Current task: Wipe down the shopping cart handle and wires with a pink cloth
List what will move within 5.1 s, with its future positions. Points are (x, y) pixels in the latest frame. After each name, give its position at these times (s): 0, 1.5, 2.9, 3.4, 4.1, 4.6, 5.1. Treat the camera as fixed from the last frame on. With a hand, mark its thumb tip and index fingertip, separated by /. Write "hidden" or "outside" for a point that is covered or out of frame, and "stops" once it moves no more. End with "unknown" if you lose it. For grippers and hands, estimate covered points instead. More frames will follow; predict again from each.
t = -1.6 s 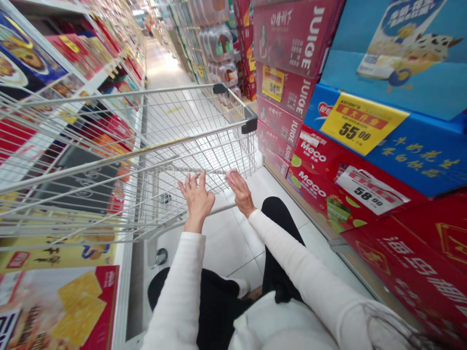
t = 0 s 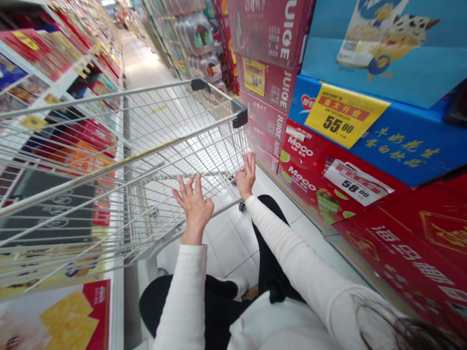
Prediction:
pink cloth: (249, 159) (128, 156) (190, 173) (197, 177) (189, 163) (190, 168) (197, 172)
left hand: (207, 199)/(198, 174) (107, 178)/(115, 167) (117, 184)/(117, 169) (119, 183)/(117, 170) (161, 197)/(159, 184) (175, 200)/(173, 191) (178, 201)/(176, 196)
right hand: (244, 171)/(246, 152) (143, 181)/(107, 171) (193, 181)/(185, 180) (202, 185)/(190, 183) (197, 174)/(184, 172) (197, 178)/(184, 176) (203, 179)/(190, 176)

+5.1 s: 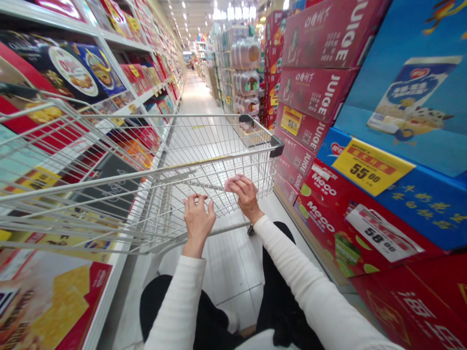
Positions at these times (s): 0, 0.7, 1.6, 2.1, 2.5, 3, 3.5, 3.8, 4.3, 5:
pink cloth: (233, 183) (247, 175) (246, 173) (239, 181) (233, 193) (225, 193) (213, 197) (214, 204) (257, 191) (227, 205)
left hand: (211, 203)/(209, 199) (212, 205)/(209, 200) (214, 207)/(209, 201) (215, 208)/(211, 201) (215, 209)/(212, 202) (215, 211)/(212, 203) (207, 215)/(206, 203) (199, 218)/(200, 204) (202, 219)/(202, 205) (203, 222)/(210, 210)
right hand: (235, 190)/(227, 185) (251, 182)/(242, 178) (253, 185)/(243, 174) (247, 192)/(239, 181) (244, 202)/(233, 191) (233, 203)/(221, 192) (220, 209)/(210, 198) (216, 212)/(206, 204) (260, 199)/(254, 188) (226, 216)/(213, 217)

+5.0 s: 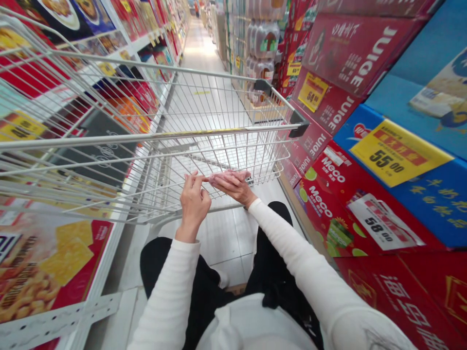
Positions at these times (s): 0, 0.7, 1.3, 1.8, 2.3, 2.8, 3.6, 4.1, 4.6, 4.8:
pink cloth: (228, 179) (241, 182) (246, 173) (261, 172) (266, 165) (245, 177) (194, 139) (204, 132) (234, 136) (264, 132)
left hand: (202, 192)/(210, 181) (202, 193)/(210, 185) (202, 195)/(209, 187) (202, 197)/(210, 190) (203, 196)/(211, 189) (201, 197)/(210, 189) (132, 149)/(136, 143) (144, 148)/(149, 142) (134, 148)/(143, 138) (83, 136)/(101, 151)
right hand: (226, 189)/(213, 189) (244, 190)/(230, 191) (251, 182)/(239, 183) (261, 179)/(253, 179) (265, 172)/(264, 161) (249, 183)/(240, 177) (194, 151)/(180, 126) (195, 133)/(196, 132) (225, 134)/(230, 127) (259, 127)/(258, 125)

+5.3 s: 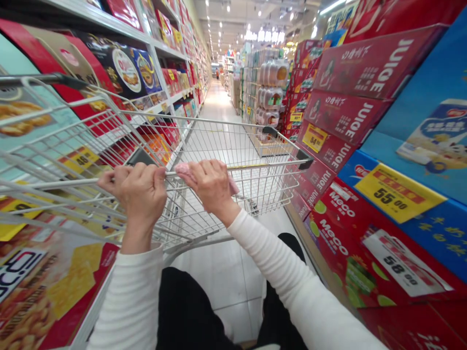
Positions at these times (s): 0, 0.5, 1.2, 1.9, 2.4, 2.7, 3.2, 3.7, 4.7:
pink cloth: (191, 172) (285, 160) (226, 186) (273, 174) (250, 181) (230, 178) (230, 192) (231, 201) (239, 198)
left hand: (161, 168)/(155, 186) (164, 177)/(164, 177) (191, 192)/(190, 184) (194, 192)/(194, 186) (193, 190)/(191, 184) (189, 192)/(187, 186) (187, 192)/(185, 187) (190, 194)/(187, 187) (219, 205)/(222, 203)
right hand: (179, 177)/(189, 169) (284, 159)/(286, 152) (230, 196)/(219, 189) (276, 177)/(273, 167) (243, 192)/(236, 181) (235, 193)/(225, 185) (236, 202)/(228, 195) (236, 209)/(224, 206) (246, 204)/(236, 200)

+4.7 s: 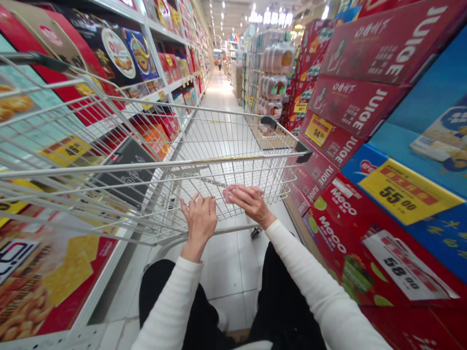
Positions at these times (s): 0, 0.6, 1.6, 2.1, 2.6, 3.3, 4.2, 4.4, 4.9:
pink cloth: (233, 193) (250, 180) (267, 183) (280, 187) (276, 184) (250, 195) (235, 199) (217, 203) (238, 201)
left hand: (211, 200)/(215, 198) (208, 201)/(214, 204) (207, 202)/(212, 206) (206, 203)/(212, 207) (207, 203)/(213, 207) (206, 204)/(212, 207) (207, 204)/(216, 208) stops
right hand: (240, 200)/(229, 196) (253, 190)/(245, 185) (269, 186)/(264, 183) (283, 188)/(278, 185) (282, 195)/(276, 181) (252, 203)/(249, 193) (233, 209)/(228, 200) (217, 214)/(211, 209) (238, 211)/(235, 202)

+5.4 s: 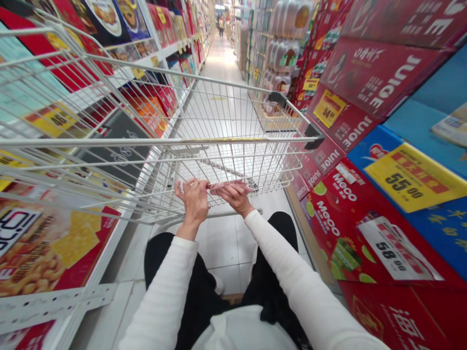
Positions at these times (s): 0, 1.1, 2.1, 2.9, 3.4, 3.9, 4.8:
pink cloth: (221, 188) (246, 190) (262, 184) (252, 192) (252, 187) (244, 175) (239, 128)
left hand: (202, 183)/(212, 188) (220, 197)/(224, 193) (210, 204)/(212, 197) (210, 201)/(215, 195) (211, 201)/(217, 198) (199, 202)/(202, 192) (168, 184)/(162, 164)
right hand: (223, 195)/(217, 194) (243, 198)/(235, 195) (260, 191)/(260, 182) (246, 195)/(246, 188) (249, 191)/(253, 181) (239, 182)/(245, 170) (232, 145)/(242, 128)

